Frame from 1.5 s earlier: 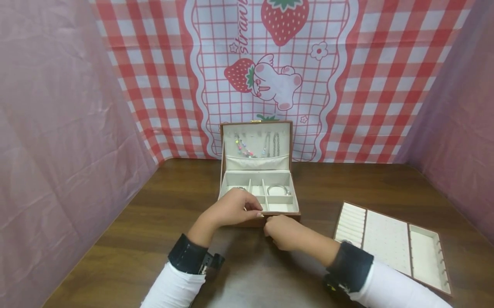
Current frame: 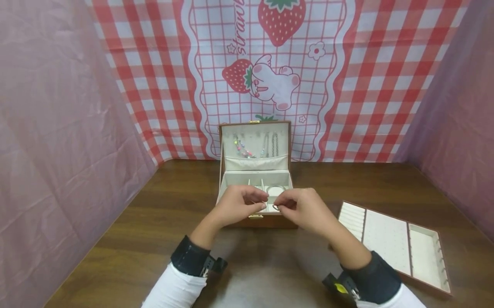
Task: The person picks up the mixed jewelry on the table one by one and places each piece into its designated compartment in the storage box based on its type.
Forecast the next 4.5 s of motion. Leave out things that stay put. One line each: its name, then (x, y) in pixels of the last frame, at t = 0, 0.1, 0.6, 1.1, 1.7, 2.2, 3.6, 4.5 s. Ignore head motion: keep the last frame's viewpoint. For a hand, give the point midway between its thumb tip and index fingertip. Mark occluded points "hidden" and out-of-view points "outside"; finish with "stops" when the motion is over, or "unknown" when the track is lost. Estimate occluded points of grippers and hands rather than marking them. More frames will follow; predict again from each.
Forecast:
small silver ring: (276, 206) (275, 205) (274, 205) (273, 200) (282, 205) (295, 199) hidden hidden
left hand: (271, 202) (273, 204) (277, 205) (276, 198) (286, 205) (299, 216) (341, 234) (341, 236)
right hand: (281, 206) (281, 205) (280, 204) (279, 201) (288, 202) (301, 200) (351, 233) (352, 236)

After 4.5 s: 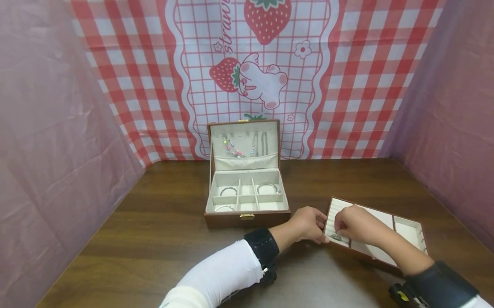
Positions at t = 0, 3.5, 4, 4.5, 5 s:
small silver ring: hidden (330, 208) (300, 191) (262, 185) (230, 191)
cream-lined jewelry tray: (374, 234) (368, 208) (335, 186) (294, 175) (257, 179)
left hand: (331, 232) (320, 202) (291, 185) (255, 181) (224, 186)

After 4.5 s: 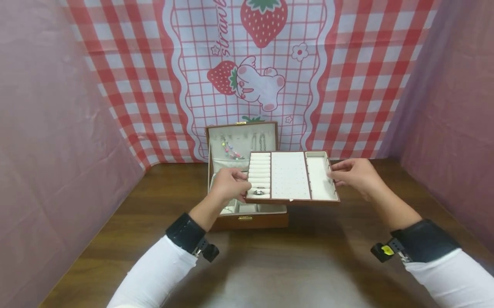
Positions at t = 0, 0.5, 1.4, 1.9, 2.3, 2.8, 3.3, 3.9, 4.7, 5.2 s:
small silver ring: (260, 187) (228, 193) (219, 200) (220, 202) stops
cream-lined jewelry tray: (292, 177) (252, 182) (244, 190) (244, 192) stops
left hand: (253, 183) (222, 189) (214, 197) (214, 200) (212, 203) (211, 201) (202, 134) (206, 123) (207, 138) (205, 158)
right hand: (332, 171) (296, 174) (283, 184) (284, 190) (284, 189) (285, 191) (285, 134) (279, 120) (283, 131) (287, 152)

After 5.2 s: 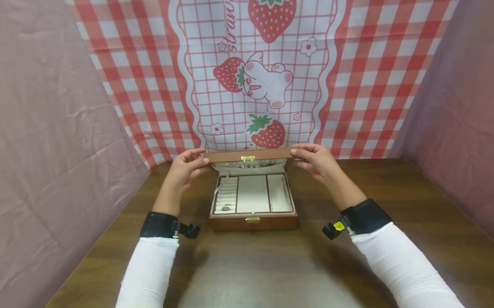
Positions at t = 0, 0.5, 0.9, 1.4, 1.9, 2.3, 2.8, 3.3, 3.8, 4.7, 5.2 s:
brown jewelry box with hinged lid: (252, 192) (253, 196) (253, 196) (253, 197) (253, 197) (253, 196) (253, 196) (253, 196) (253, 196) (253, 198) (275, 195)
left hand: (213, 157) (217, 189) (219, 204) (222, 205) (251, 206) (251, 208) (252, 209) (253, 210) (253, 209) (228, 192) (248, 190)
right hand: (297, 150) (298, 182) (298, 198) (295, 202) (262, 206) (261, 207) (262, 210) (263, 212) (263, 210) (292, 188) (313, 189)

